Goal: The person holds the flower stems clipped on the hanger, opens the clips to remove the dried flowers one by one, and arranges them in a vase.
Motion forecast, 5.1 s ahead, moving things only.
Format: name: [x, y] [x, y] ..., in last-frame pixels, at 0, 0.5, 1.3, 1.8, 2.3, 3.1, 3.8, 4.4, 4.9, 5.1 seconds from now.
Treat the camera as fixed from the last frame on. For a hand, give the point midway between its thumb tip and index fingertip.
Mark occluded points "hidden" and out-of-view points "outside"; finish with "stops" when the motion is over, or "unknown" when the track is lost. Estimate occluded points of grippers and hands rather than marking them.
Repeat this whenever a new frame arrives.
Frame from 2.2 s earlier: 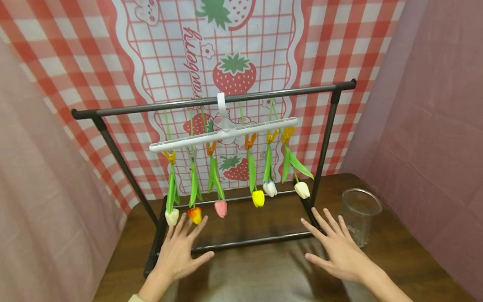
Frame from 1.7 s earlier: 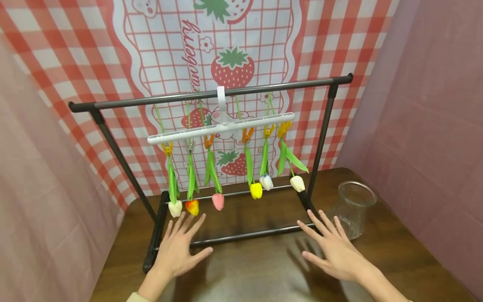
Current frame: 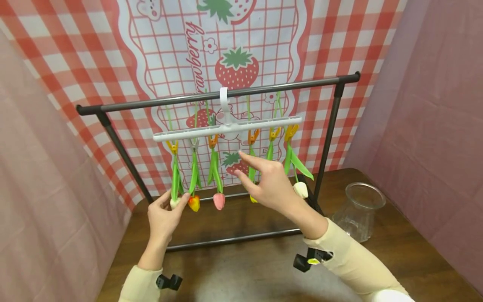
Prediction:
cream white tulip: [176, 178] [177, 179] [178, 179] [179, 180] [177, 191] [155, 229] [210, 220] [230, 217] [234, 216] [235, 214]
left hand: [190, 190] [186, 189] [184, 190] [188, 190] [179, 204] [161, 247] [189, 231] [212, 219] [217, 218] [220, 217]
right hand: [241, 163] [202, 158] [180, 153] [183, 149] [181, 150] [192, 145] [242, 197] [247, 217] stops

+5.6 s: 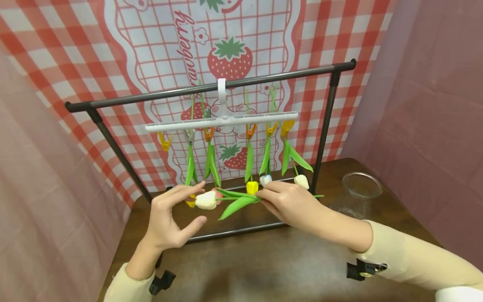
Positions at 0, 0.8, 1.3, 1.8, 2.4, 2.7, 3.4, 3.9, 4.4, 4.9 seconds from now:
cream white tulip: [246, 199] [366, 112] [375, 133] [373, 157] [368, 164] [361, 167] [346, 180] stops
left hand: [210, 197] [194, 173] [198, 174] [197, 177] stops
right hand: [263, 198] [367, 123] [374, 141] [372, 164] [369, 170] [371, 164] [339, 136] [271, 148] [217, 154] [193, 139]

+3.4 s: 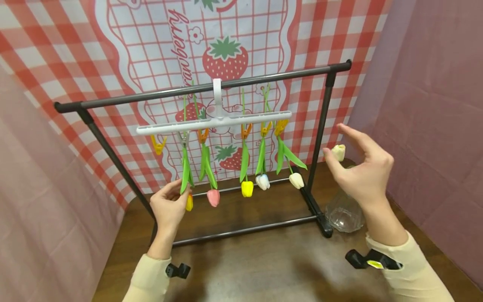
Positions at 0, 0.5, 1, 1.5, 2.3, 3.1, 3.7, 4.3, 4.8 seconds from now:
orange-yellow tulip: [186, 169] [187, 170] [187, 170] [188, 172] [192, 178] [180, 193] [162, 211] [180, 246] [226, 227]
left hand: [193, 181] [194, 181] [194, 181] [195, 181] [198, 186] [189, 208] [174, 232] [172, 265] [201, 231]
right hand: [335, 137] [267, 149] [213, 155] [188, 140] [189, 140] [189, 141] [205, 140] [253, 176] [247, 216]

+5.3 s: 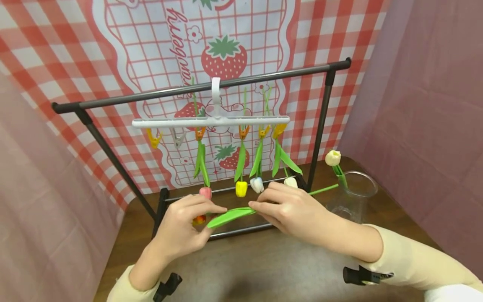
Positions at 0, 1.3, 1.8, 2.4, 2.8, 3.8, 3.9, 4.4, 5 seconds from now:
orange-yellow tulip: [249, 211] [362, 108] [371, 107] [368, 128] [361, 145] [354, 162] [348, 170] stops
pink tulip: [201, 160] [201, 160] [202, 160] [198, 163] [201, 165] [202, 166] [201, 166] [199, 167] [201, 170]
left hand: [222, 214] [202, 171] [211, 174] [206, 180] [211, 182] [213, 181] [213, 182] [213, 183] [217, 184]
right hand: [258, 210] [365, 114] [374, 113] [371, 134] [364, 150] [361, 161] [365, 158] [340, 129] [238, 146]

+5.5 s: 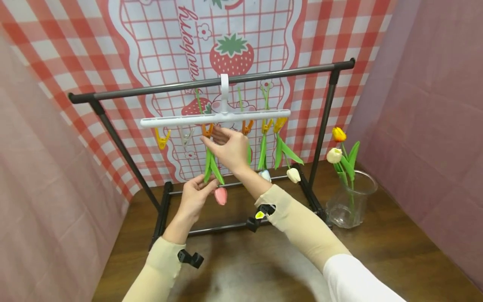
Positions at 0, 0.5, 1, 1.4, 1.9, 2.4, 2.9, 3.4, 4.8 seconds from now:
pink tulip: [211, 162] [212, 164] [208, 173] [198, 190] [190, 218] [208, 219] [228, 212] [239, 204] [285, 148]
white hanger with clips: [218, 118] [218, 118] [223, 118] [224, 119] [227, 119] [228, 111] stops
left hand: [222, 178] [224, 179] [216, 193] [200, 218] [177, 236] [186, 232] [205, 217] [218, 210] [237, 172]
right hand: [212, 132] [213, 128] [212, 129] [211, 130] [214, 130] [219, 136] [224, 191] [243, 203] [296, 154]

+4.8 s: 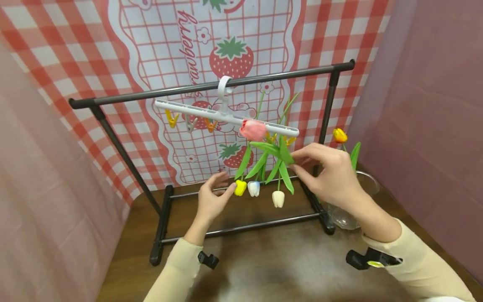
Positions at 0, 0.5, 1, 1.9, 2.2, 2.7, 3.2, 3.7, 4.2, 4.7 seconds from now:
pink tulip: [285, 155] [359, 106] [377, 113] [370, 143] [365, 154] [355, 163] [347, 169] stops
left hand: [236, 177] [247, 177] [246, 178] [245, 180] [243, 180] [243, 179] [244, 180] stops
right hand: [296, 162] [363, 111] [382, 115] [374, 148] [370, 158] [366, 164] [368, 161] [362, 149] [334, 144] [299, 144]

